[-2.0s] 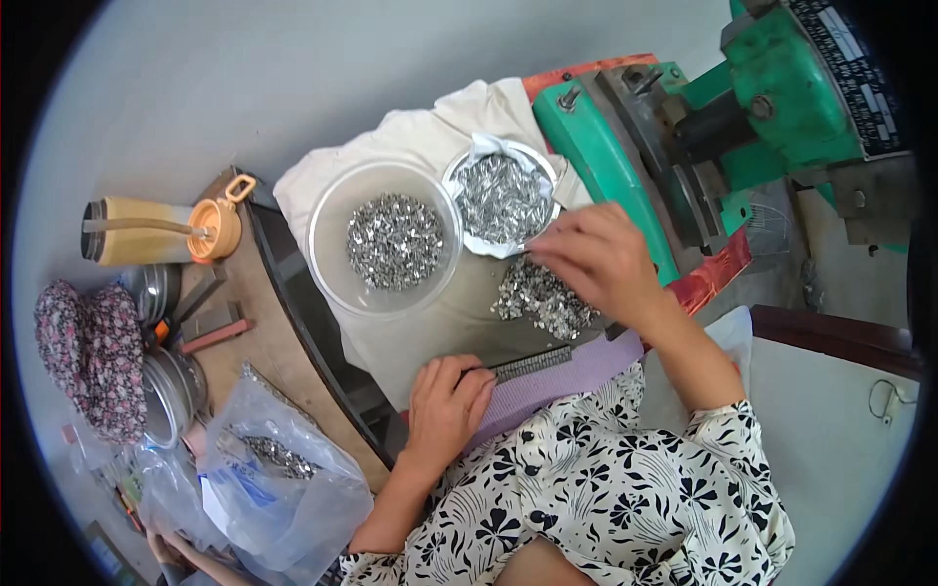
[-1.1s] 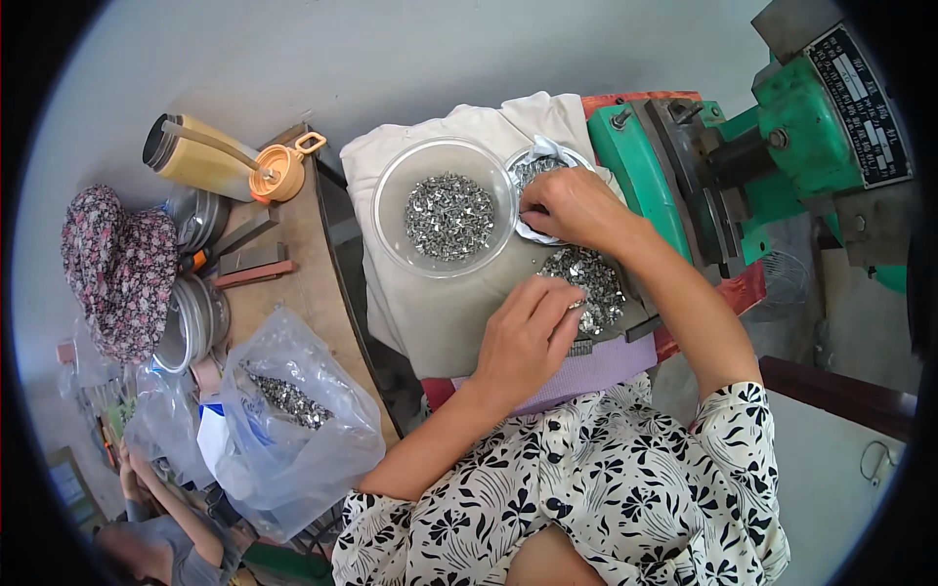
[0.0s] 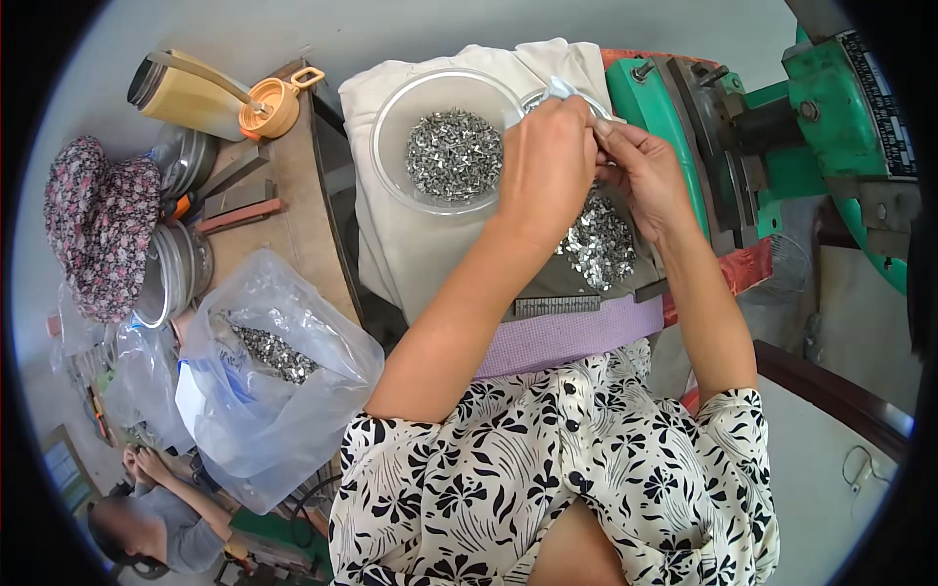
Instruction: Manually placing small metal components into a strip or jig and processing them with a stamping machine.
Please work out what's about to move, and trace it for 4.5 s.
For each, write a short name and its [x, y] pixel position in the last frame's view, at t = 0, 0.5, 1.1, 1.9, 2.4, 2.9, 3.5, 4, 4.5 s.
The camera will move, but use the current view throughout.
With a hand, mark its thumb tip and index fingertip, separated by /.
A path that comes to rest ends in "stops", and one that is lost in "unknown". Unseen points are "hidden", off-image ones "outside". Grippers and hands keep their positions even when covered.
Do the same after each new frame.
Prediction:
pinch of thin metal pins: [594, 125] [590, 144] [592, 162] [566, 235] [550, 277] [545, 285] [545, 283] [543, 287] [505, 305]
left hand: [583, 127]/[579, 121] [576, 148]/[587, 141] [553, 190]/[559, 167] [572, 173]/[569, 172] [517, 325]/[537, 298] [513, 339]/[535, 312] [530, 319]/[536, 307] [502, 329]/[503, 304] [501, 332]/[498, 308]
right hand: [599, 122]/[582, 129] [592, 142]/[583, 137] [592, 158]/[596, 157] [547, 291]/[553, 284] [558, 286]/[561, 269] [554, 293]/[558, 283] [556, 288]/[560, 277] [549, 291]/[554, 283] [514, 308]/[517, 297]

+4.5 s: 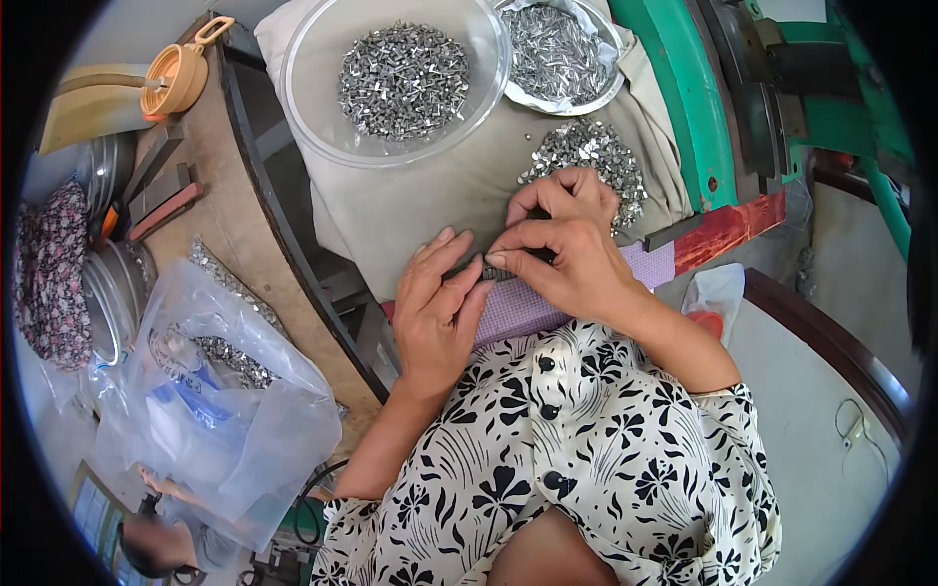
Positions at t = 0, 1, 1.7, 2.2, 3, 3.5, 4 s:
pinch of thin metal pins: [487, 259] [484, 263] [499, 259] [521, 255] [513, 255] hidden hidden
left hand: [484, 289]/[478, 263] [484, 289]/[480, 273] [482, 289]/[477, 271] [483, 288]/[476, 272] [481, 289]/[476, 270] [496, 305]/[485, 285] [497, 302]/[485, 281]
right hand: [498, 263]/[501, 248] [499, 267]/[505, 247] [511, 269]/[519, 254] [534, 265]/[542, 243] [525, 262]/[544, 248] [552, 249]/[549, 232] [544, 254]/[536, 245]

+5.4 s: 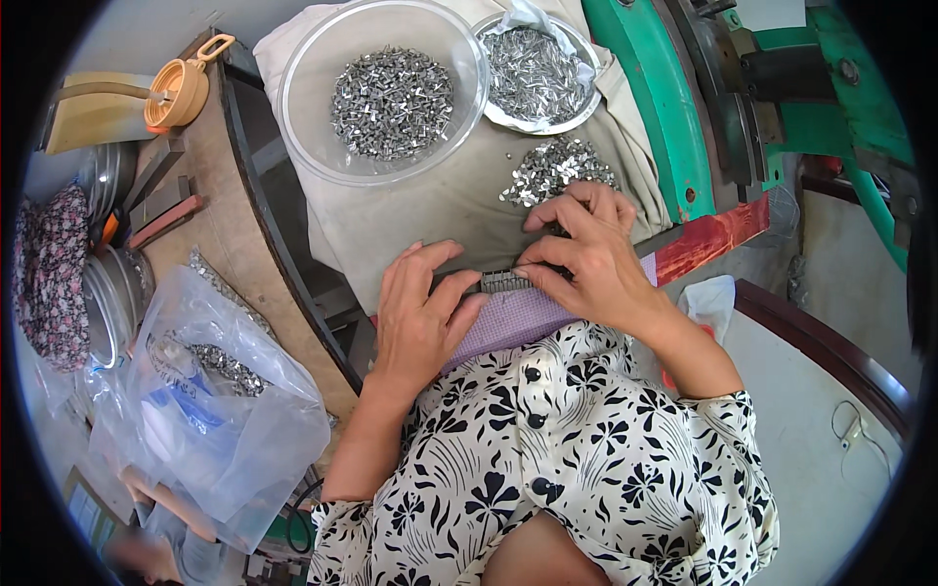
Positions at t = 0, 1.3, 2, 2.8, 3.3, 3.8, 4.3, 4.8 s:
left hand: [477, 302]/[468, 278] [481, 314]/[481, 302] [473, 304]/[473, 291] [489, 278]/[481, 254] [476, 305]/[467, 279] [476, 332]/[473, 310] [467, 311]/[463, 286] [462, 292]/[454, 274]
right hand: [528, 277]/[531, 265] [565, 230]/[560, 221] [530, 272]/[537, 261] [560, 255]/[563, 246] [556, 273]/[556, 260] [531, 269]/[536, 259] [581, 236]/[578, 223] [552, 274]/[557, 263]

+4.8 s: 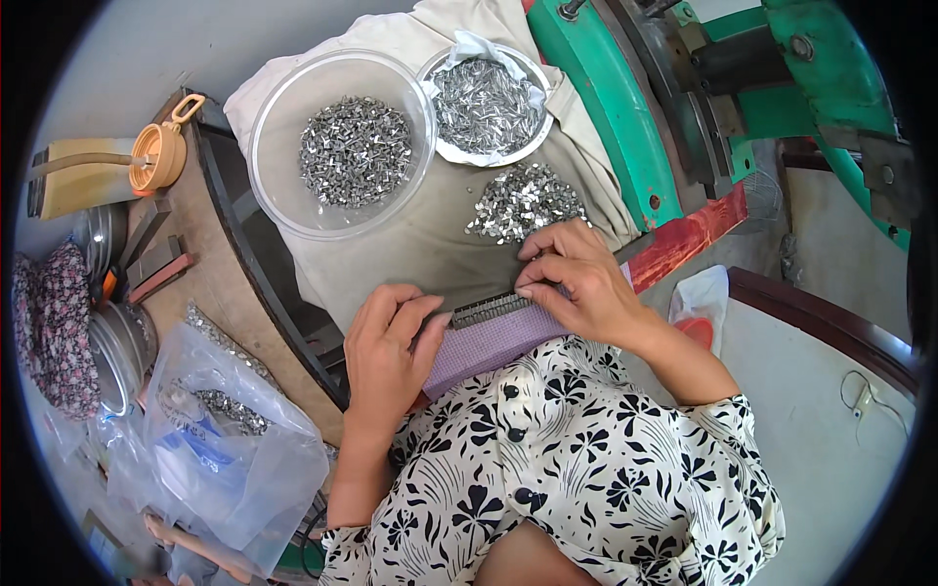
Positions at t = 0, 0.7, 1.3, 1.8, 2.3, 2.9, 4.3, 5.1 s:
pinch of thin metal pins: hidden hidden [456, 131] [507, 92] [524, 97] [511, 232] [521, 289] hidden
left hand: [441, 322]/[431, 306] [451, 299]/[446, 284] [448, 218]/[448, 186] [502, 115]/[497, 89] [513, 114]/[503, 121] [432, 245]/[433, 220] [408, 279]/[407, 270] [407, 306]/[405, 287]
right hand: [526, 296]/[529, 284] [540, 251]/[539, 236] [471, 135]/[466, 126] [513, 85]/[503, 92] [527, 97]/[510, 105] [523, 232]/[525, 222] [531, 294]/[533, 280] [556, 272]/[559, 260]

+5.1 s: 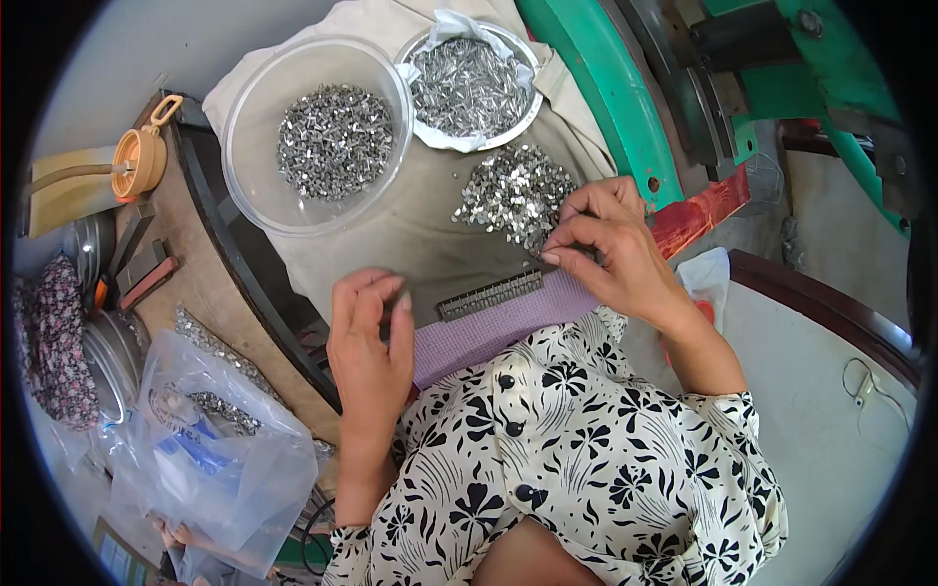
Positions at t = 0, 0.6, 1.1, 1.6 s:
dark flat metal bar: hidden hidden [608, 247] [521, 293]
left hand: [397, 303]/[393, 284] [394, 310]/[390, 282] [399, 317]/[398, 318] [416, 313]/[407, 315]
right hand: [551, 264]/[554, 251] [574, 223]/[569, 204] [634, 254]/[636, 229] [559, 300]/[560, 270]

